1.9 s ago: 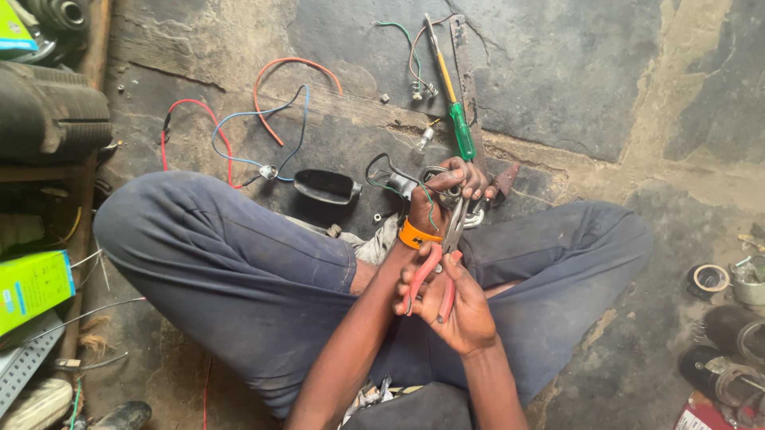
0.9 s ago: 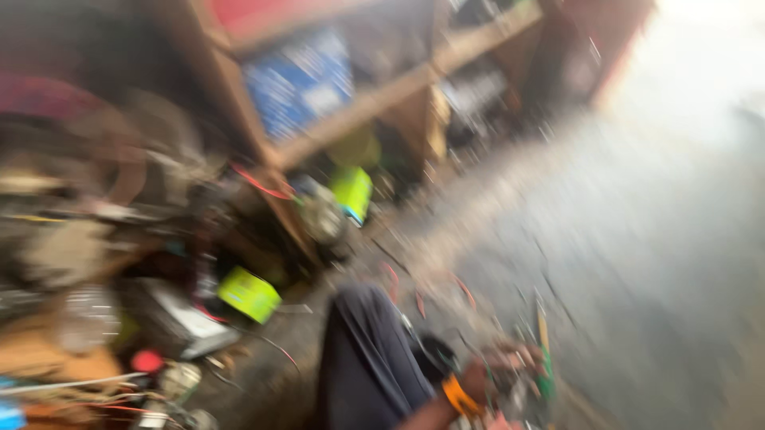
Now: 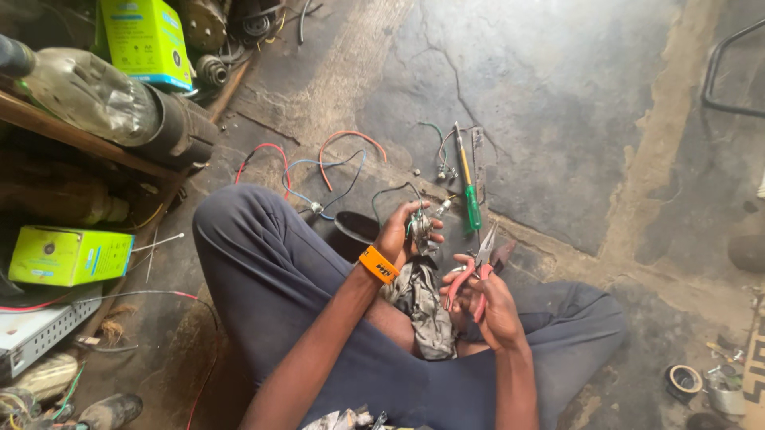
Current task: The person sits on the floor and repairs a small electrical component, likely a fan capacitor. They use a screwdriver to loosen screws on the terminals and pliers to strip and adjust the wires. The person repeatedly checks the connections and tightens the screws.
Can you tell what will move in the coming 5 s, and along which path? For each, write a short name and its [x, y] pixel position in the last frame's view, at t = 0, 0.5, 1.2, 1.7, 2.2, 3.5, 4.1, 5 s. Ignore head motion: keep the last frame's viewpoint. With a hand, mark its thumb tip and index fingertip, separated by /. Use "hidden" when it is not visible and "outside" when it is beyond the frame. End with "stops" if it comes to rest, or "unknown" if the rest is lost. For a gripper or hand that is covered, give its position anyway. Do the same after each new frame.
red-handled needle-nose pliers: [478, 270] [464, 293] [455, 311] [449, 311] [466, 361] [465, 370] stops
chrome lamp reflector with bulb socket: [418, 227] [424, 235] [429, 244] [433, 246] [441, 273] [467, 297] [468, 299] [469, 304]
green and black wire: [392, 189] [402, 189] [420, 187] [432, 192] hidden [479, 253] [484, 256] [489, 265]
left hand: [413, 203]/[429, 204] [420, 208]/[434, 210] [432, 213]/[460, 223] [445, 220]/[463, 237] [446, 266]/[458, 251] [483, 285]/[486, 306] [483, 291]/[481, 309] [485, 298]/[479, 315]
right hand: [480, 273]/[458, 258] [470, 299]/[451, 301] [467, 319]/[436, 306] [456, 326]/[434, 313] [474, 369]/[461, 356] [484, 408]/[461, 398] [479, 405]/[469, 397] [486, 412]/[471, 398]

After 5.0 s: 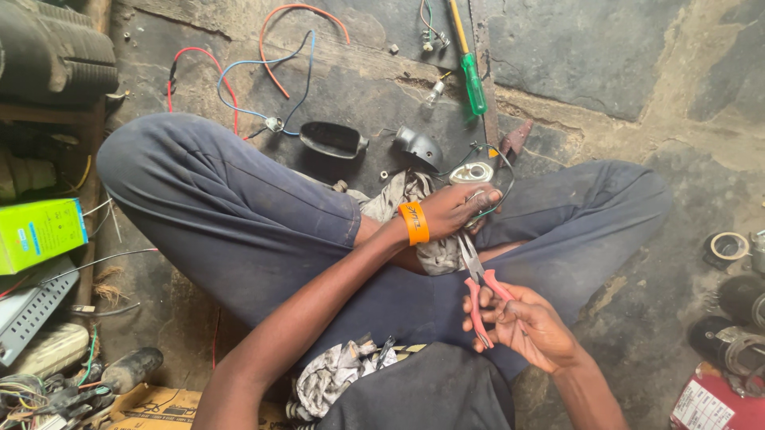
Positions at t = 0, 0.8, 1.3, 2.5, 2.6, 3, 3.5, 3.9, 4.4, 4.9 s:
red-handled needle-nose pliers: [479, 279] [477, 285] [478, 284] [535, 117] [529, 100] [516, 106] [500, 105] [488, 101] [489, 95] [489, 95]
chrome lamp reflector with bulb socket: [478, 204] [475, 209] [476, 209] [421, 163] [412, 157] [424, 138] [433, 150] [444, 140] stops
green and black wire: [500, 154] [501, 161] [500, 160] [437, 103] [440, 105] [439, 91] [450, 93] [422, 82] [428, 83] [430, 95]
left hand: [496, 196]/[491, 214] [487, 201]/[483, 216] [488, 197]/[479, 217] [431, 117]/[476, 141] [429, 113]/[477, 139] [443, 135]/[471, 126] [448, 132]/[453, 128] [448, 135]/[463, 124] [456, 144]/[464, 124] [463, 151]/[462, 127]
right hand: [503, 314]/[486, 303] [491, 312]/[476, 300] [492, 318]/[486, 304] [523, 154]/[519, 139] [513, 133]/[508, 121] [504, 136]/[501, 129] [493, 127]/[495, 116] [480, 126]/[490, 114] [492, 120]/[478, 118] [473, 138]/[474, 127]

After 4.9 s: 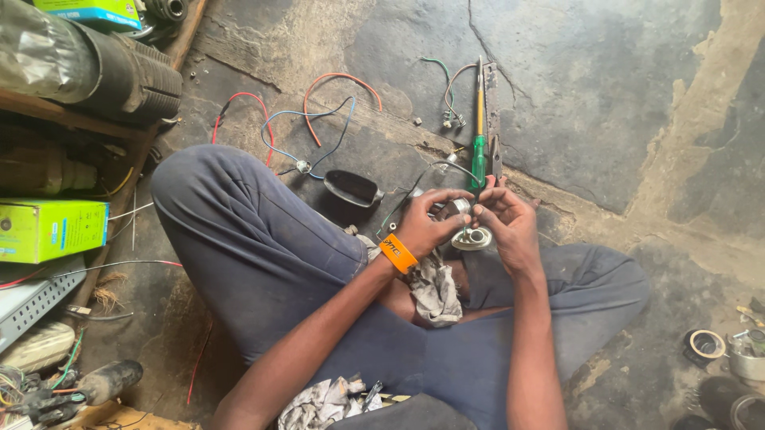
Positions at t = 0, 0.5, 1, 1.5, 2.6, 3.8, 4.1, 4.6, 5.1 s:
chrome lamp reflector with bulb socket: [457, 211] [456, 214] [470, 198] stops
green and black wire: [442, 165] [459, 173] [497, 186] [499, 183] [454, 184] [458, 150] [458, 150] [439, 166] [428, 155]
dark grey rounded lamp housing: [416, 203] [416, 203] [416, 203] [416, 203] [416, 203] [433, 207] stops
left hand: [466, 219]/[468, 198] [464, 222]/[455, 198] [428, 333]/[419, 303] [269, 196]/[192, 156] [448, 165]/[450, 150] [409, 214]/[408, 216] [407, 207]/[406, 211] [397, 179]/[390, 174] [416, 147]/[411, 149]
right hand: [476, 208]/[479, 199] [476, 212]/[473, 206] [534, 208]/[529, 196] [534, 204]/[534, 191] [480, 214]/[484, 189] [553, 192]/[555, 186] [493, 210]/[488, 211] [441, 249]/[442, 237] [464, 228]/[455, 231]

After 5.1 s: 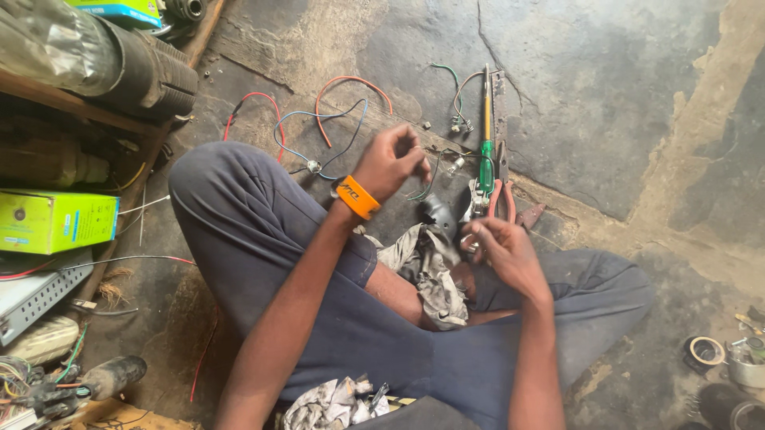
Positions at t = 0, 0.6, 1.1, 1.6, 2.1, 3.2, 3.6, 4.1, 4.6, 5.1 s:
chrome lamp reflector with bulb socket: [477, 201] [477, 201] [477, 201] [477, 201] [477, 201] [477, 201] [495, 198] [459, 194] [475, 198] [477, 189]
green and black wire: [440, 158] [466, 156] [466, 152] [466, 152] [466, 152] [466, 152] [466, 152] [458, 153] [473, 164] [505, 187]
dark grey rounded lamp housing: [438, 215] [442, 222] [455, 208] [440, 220] [448, 211] [435, 228] stops
short black wire sleeve: hidden hidden hidden [599, 200] hidden [430, 132] stops
left hand: [427, 150]/[422, 152] [436, 200]/[436, 201] [446, 198]/[441, 189] [429, 210]/[424, 201] [458, 175]/[459, 188] [275, 183]/[228, 138] [419, 257]/[397, 227] [471, 201]/[462, 190] [470, 224]/[464, 207] [463, 217]/[458, 197]
right hand: [471, 232]/[461, 235] [465, 239]/[467, 233] [487, 209]/[494, 200] [604, 208]/[607, 208] [492, 210]/[494, 202] [498, 208]/[501, 200] [475, 219]/[492, 196] [478, 233]/[478, 213] [496, 214]/[485, 211] [486, 222]/[486, 213]

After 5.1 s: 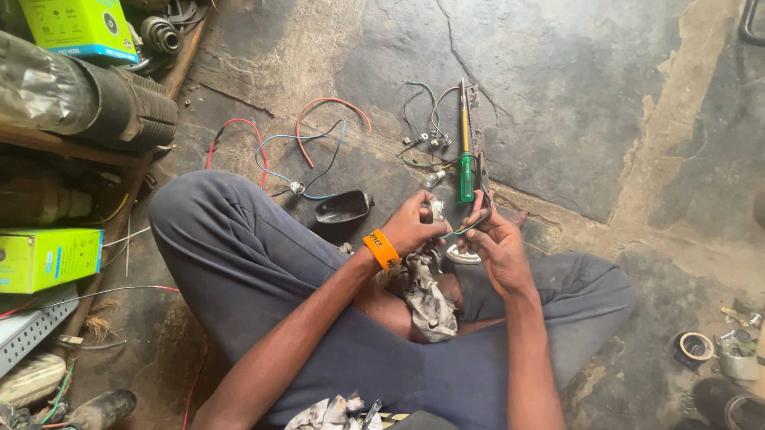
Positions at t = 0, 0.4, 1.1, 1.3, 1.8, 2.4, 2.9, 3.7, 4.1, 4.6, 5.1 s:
chrome lamp reflector with bulb socket: [434, 213] [435, 216] [435, 223] [434, 224] [425, 223] [419, 232] [382, 228] [374, 209] [398, 197] [398, 201] [415, 209]
green and black wire: [484, 197] [481, 195] [482, 214] [445, 208] [432, 198] [434, 220] [390, 219] [382, 208] [405, 188] [399, 180] [410, 188]
left hand: [447, 229]/[442, 209] [448, 233]/[443, 209] [448, 238]/[439, 221] [455, 236]/[446, 215] [449, 217]/[444, 221] [433, 190]/[435, 213] [380, 150]/[388, 193] [374, 135]/[384, 174] [414, 185]/[419, 178] [425, 211]/[430, 192] [432, 225]/[436, 203]
right hand: [469, 232]/[469, 223] [471, 233]/[468, 223] [463, 235]/[468, 220] [463, 236]/[464, 222] [450, 237]/[444, 228] [436, 264]/[427, 266] [404, 296]/[400, 304] [405, 286]/[399, 291] [424, 274]/[413, 268] [567, 287]/[600, 268] [530, 202]/[544, 187]

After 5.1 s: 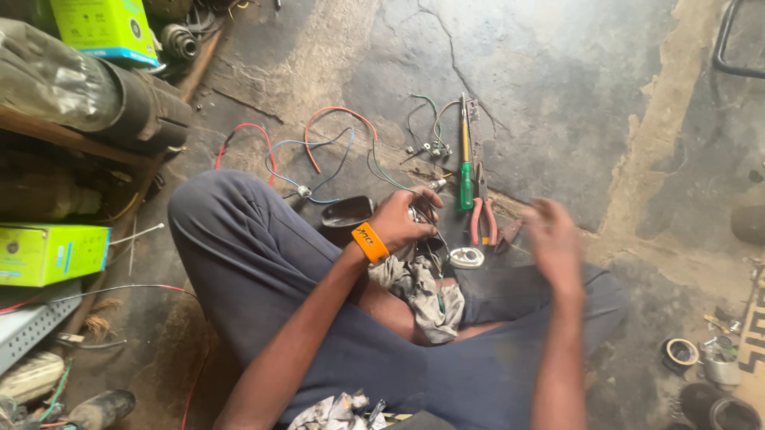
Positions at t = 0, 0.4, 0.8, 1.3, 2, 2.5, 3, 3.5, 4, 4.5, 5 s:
red-handled needle-nose pliers: [482, 201] [487, 201] [487, 237] [484, 273] [465, 269] [520, 305] [487, 284] [481, 293] [475, 302] stops
green and black wire: [415, 193] [419, 193] [419, 189] [435, 198] [448, 215] hidden hidden hidden hidden hidden hidden
left hand: [434, 230]/[438, 210] [436, 220]/[436, 207] [434, 211]/[428, 206] [445, 221]/[446, 217] [447, 266]/[438, 249] [434, 240]/[434, 234] [447, 271]/[450, 263] [454, 274]/[456, 265] [453, 278]/[458, 273] [449, 277]/[463, 272] [451, 284]/[462, 279]
right hand: [526, 210]/[539, 197] [480, 227]/[498, 208] [480, 251]/[472, 235] [472, 276]/[470, 271] [450, 279]/[455, 253] [527, 307]/[514, 272] [504, 310]/[493, 269] [495, 317]/[485, 279] [486, 326]/[478, 283] [477, 326]/[476, 294] [482, 331]/[477, 290]

